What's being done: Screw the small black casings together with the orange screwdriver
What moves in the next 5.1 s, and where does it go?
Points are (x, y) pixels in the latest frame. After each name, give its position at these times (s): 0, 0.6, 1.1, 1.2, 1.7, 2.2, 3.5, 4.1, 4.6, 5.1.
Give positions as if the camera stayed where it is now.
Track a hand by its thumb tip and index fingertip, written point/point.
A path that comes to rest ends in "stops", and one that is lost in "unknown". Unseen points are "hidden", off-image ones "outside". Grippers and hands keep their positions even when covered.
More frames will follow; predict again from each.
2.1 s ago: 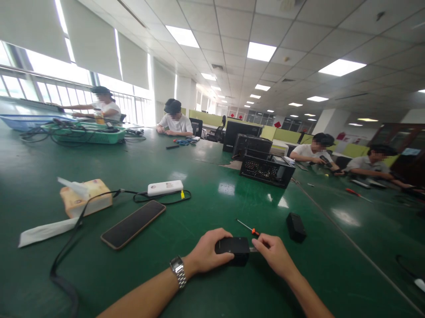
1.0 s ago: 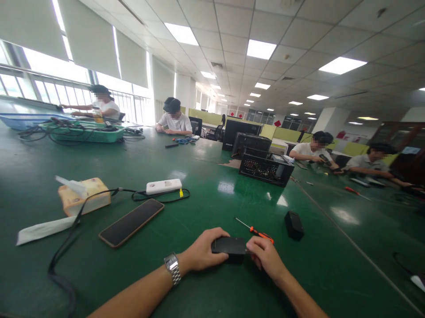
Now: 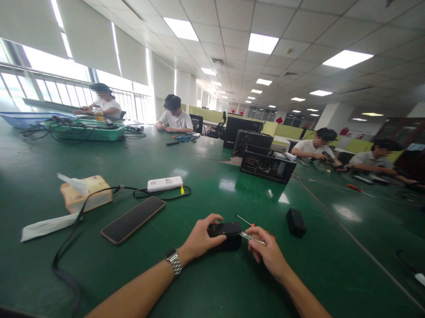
small black casing: (225, 235) (225, 232) (225, 231) (225, 230) (225, 232) (228, 239) (225, 231) (217, 235) (214, 235) (272, 205)
clear tester screwdriver: (251, 238) (247, 236) (240, 240) (241, 244) (238, 244) (231, 254) (245, 260) stops
left hand: (224, 238)/(224, 223) (223, 237)/(222, 220) (224, 235)/(224, 222) (224, 237)/(224, 222) (224, 239)/(224, 223) (220, 245)/(225, 221) (224, 234)/(222, 223) (212, 216)/(213, 206) stops
right hand: (250, 239)/(247, 235) (251, 234)/(246, 237) (245, 241)/(241, 242) (241, 249)/(237, 245) (243, 245)/(238, 248) (232, 266)/(228, 255) (239, 243)/(238, 230) (215, 241)/(212, 223) (207, 242)/(209, 223) (274, 205)/(276, 195)

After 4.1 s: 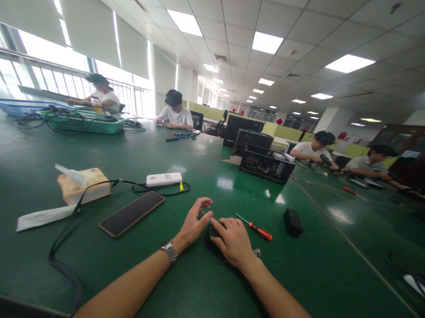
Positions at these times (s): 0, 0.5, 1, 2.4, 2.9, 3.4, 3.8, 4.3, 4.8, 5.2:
small black casing: (216, 231) (213, 231) (273, 204) (322, 241) stops
small black casing: (293, 222) (293, 222) hidden (230, 227) (230, 230) (225, 223) stops
orange-handled screwdriver: (255, 228) (255, 228) (255, 228) (255, 228) (257, 223) (262, 217) (262, 217) (263, 221) (262, 221) (259, 225)
left hand: (211, 212)/(213, 202) (212, 210)/(211, 203) (211, 210)/(210, 204) (222, 235)/(224, 213) (222, 232)/(224, 221) (217, 228)/(220, 216) stops
right hand: (213, 237)/(211, 219) (205, 238)/(208, 219) (273, 205)/(275, 194) (238, 238)/(232, 225) (266, 228)/(266, 228) (276, 217)/(272, 215) (276, 218)/(273, 214) (274, 222)/(277, 213) (276, 221)/(274, 217) (272, 224)/(269, 221)

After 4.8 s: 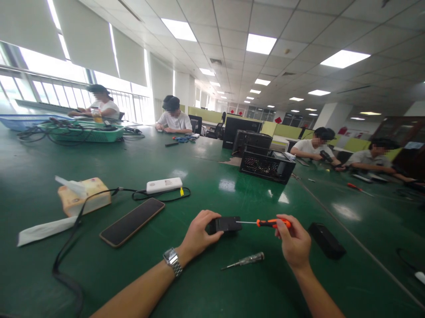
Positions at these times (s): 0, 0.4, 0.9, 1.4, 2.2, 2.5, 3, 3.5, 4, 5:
small black casing: (226, 226) (226, 226) (226, 227) (226, 227) (229, 236) (226, 232) (222, 228) (223, 229) (225, 230) (227, 234)
orange-handled screwdriver: (264, 223) (260, 228) (256, 226) (255, 232) (251, 227) stops
clear tester screwdriver: (246, 261) (246, 261) (246, 261) (246, 261) (246, 261) (246, 261) (255, 232) (259, 230) (260, 226) (254, 232)
left hand: (220, 232)/(221, 220) (220, 232)/(222, 220) (220, 234)/(223, 222) (220, 234)/(222, 222) (222, 241)/(223, 224) (221, 232)/(220, 223) (218, 227)/(216, 219) (218, 227)/(216, 219) (219, 230)/(218, 218) (221, 234)/(221, 223)
right hand: (278, 222)/(276, 218) (274, 226)/(271, 222) (271, 230)/(273, 217) (268, 237)/(268, 228) (259, 231)/(260, 227) (254, 266)/(252, 257) (262, 236)/(261, 240) (263, 232)/(262, 235) (268, 229)/(266, 229) (260, 233)/(259, 237)

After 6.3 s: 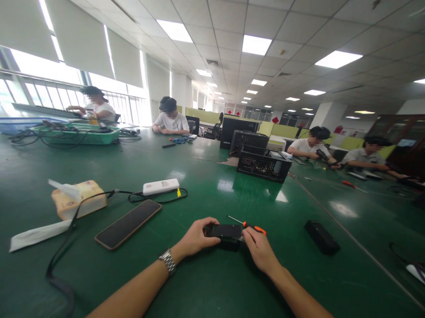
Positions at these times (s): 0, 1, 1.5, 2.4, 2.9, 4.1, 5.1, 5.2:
small black casing: (225, 236) (223, 235) (223, 237) (216, 235) (218, 233) (235, 226) (293, 236) (293, 235)
clear tester screwdriver: (242, 238) (248, 239) (237, 253) (242, 263) stops
left hand: (219, 241)/(220, 229) (218, 228)/(220, 226) (214, 222)/(217, 222) (214, 218)/(216, 216) (214, 218)/(215, 216) (212, 216)/(214, 218) (214, 224)/(216, 223) (215, 224)/(217, 224)
right hand: (244, 231)/(245, 244) (252, 228)/(258, 242) (245, 237)/(248, 245) (215, 242)/(210, 229) (215, 244)/(208, 227) (233, 229)/(232, 212) (292, 244)/(299, 240) (288, 242)/(296, 241)

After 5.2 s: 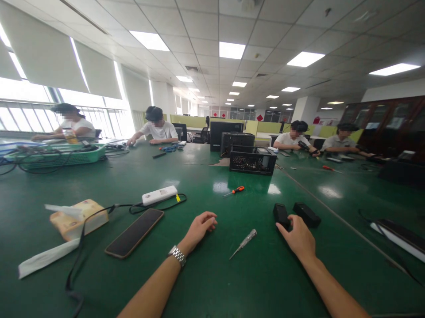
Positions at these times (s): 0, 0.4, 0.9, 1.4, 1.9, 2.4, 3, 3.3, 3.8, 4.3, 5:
small black casing: (307, 215) (307, 215) (297, 218) (249, 218) (237, 216) (229, 218) (228, 221) (228, 221) (229, 222) (231, 226) (231, 226)
small black casing: (282, 216) (274, 198) stops
orange-handled screwdriver: (235, 191) (235, 191) (235, 191) (235, 191) (235, 191) (235, 191) (235, 194) (246, 193) (248, 179) (246, 197) (246, 197)
left hand: (215, 219)/(217, 219) (217, 220)/(218, 220) (218, 222)/(219, 222) (221, 225)/(222, 219) (224, 226)/(222, 207) (221, 224)/(222, 211) (220, 227)/(222, 216) (220, 227)/(222, 215) (221, 228)/(223, 217) stops
right hand: (279, 223)/(286, 221) (278, 221)/(279, 213) (295, 221)/(302, 217) (264, 221)/(265, 210) (253, 217)/(249, 211) (247, 207)/(243, 203) (235, 194)/(236, 190) (245, 194)/(247, 191) (254, 178)/(257, 174) (248, 190)/(247, 187) (247, 190)/(245, 186)

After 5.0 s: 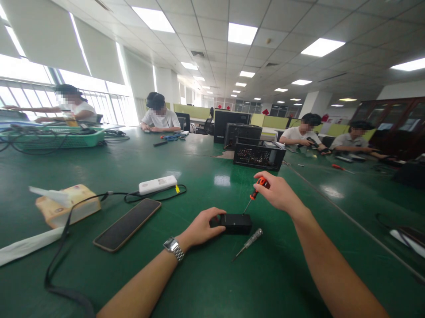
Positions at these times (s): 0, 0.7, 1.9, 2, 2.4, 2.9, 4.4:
small black casing: (236, 223) (235, 224) (236, 224) (236, 223) (236, 224) (236, 224) (230, 217)
orange-handled screwdriver: (255, 193) (253, 194) (245, 201) (247, 202) (244, 202) (243, 202) (254, 213)
right hand: (256, 185)/(253, 180) (259, 181)/(251, 176) (246, 188)/(246, 186) (245, 189)/(245, 190) (243, 190)/(241, 187) (247, 192)/(241, 187) (262, 217)/(260, 212)

